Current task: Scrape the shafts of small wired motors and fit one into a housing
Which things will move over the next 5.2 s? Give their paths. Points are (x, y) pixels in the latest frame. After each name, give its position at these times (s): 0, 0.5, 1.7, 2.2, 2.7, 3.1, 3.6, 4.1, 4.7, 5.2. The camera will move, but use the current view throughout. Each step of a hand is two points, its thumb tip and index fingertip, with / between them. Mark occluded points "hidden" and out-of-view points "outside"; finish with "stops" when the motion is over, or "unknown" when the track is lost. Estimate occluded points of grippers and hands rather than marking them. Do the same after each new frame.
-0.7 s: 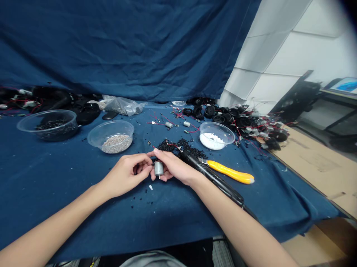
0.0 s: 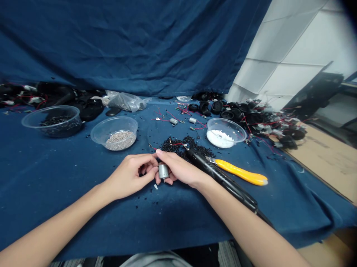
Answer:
left hand: (157, 169)/(156, 175) (157, 169)/(156, 173) (159, 172)/(158, 177) (160, 171)/(158, 177) (159, 173)/(157, 176) (158, 170)/(155, 175) (152, 165)/(151, 169) (159, 168)/(158, 175) (159, 163)/(156, 171) unknown
right hand: (155, 150)/(155, 172) (156, 148)/(152, 173) (156, 148)/(153, 174) (159, 146)/(147, 169) (159, 146)/(146, 169) (159, 146)/(147, 171) (157, 146)/(150, 161) (154, 152)/(153, 169) (157, 153)/(147, 162) (153, 164)/(149, 161)

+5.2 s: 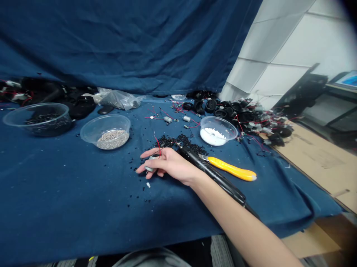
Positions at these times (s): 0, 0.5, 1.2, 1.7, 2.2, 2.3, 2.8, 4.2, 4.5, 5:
small silver motor with red wires: (151, 165) (168, 147) (186, 113) (163, 146) (165, 149) (162, 154) (161, 159) (156, 168) (156, 166) (155, 164)
tiny white plastic gear: (148, 185) hidden hidden hidden (151, 174) (150, 171) (151, 174) hidden hidden hidden
right hand: (143, 162)/(140, 159) (167, 129)/(163, 151) (184, 92)/(180, 113) (150, 148)/(155, 148) (154, 148)/(159, 153) (152, 152)/(158, 156) (155, 151)/(159, 156) (145, 178)/(154, 174) (145, 174)/(153, 170) (142, 173)/(151, 169)

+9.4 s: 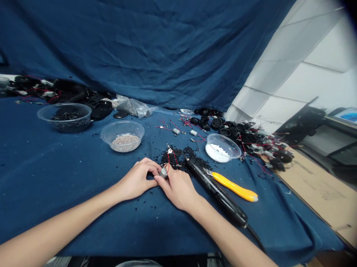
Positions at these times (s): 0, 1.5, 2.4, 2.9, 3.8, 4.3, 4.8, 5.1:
small silver motor with red wires: (164, 173) (161, 173) (158, 173) (161, 170) (161, 174) (161, 174) (161, 175) (173, 168)
left hand: (162, 179)/(158, 183) (156, 179)/(162, 164) (152, 178)/(159, 163) (153, 177)/(161, 164) (157, 179)/(161, 165) (157, 180)/(160, 166) (162, 183)/(158, 175) (157, 172)/(161, 159)
right hand: (157, 176)/(163, 174) (160, 177)/(165, 163) (159, 180)/(161, 162) (162, 178)/(164, 162) (159, 179)/(162, 170) unknown

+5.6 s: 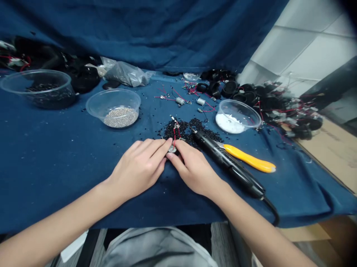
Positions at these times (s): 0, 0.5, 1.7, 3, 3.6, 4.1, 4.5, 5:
left hand: (164, 156)/(171, 141) (162, 160)/(169, 145) (163, 161)/(171, 145) (163, 160)/(172, 146) (162, 158)/(171, 148) stops
right hand: (169, 153)/(167, 151) (168, 156)/(167, 140) (170, 159)/(165, 144) (188, 143)/(171, 143) (188, 147)/(171, 143) (188, 146)/(173, 142) (194, 139)/(172, 144) (190, 144)/(174, 144)

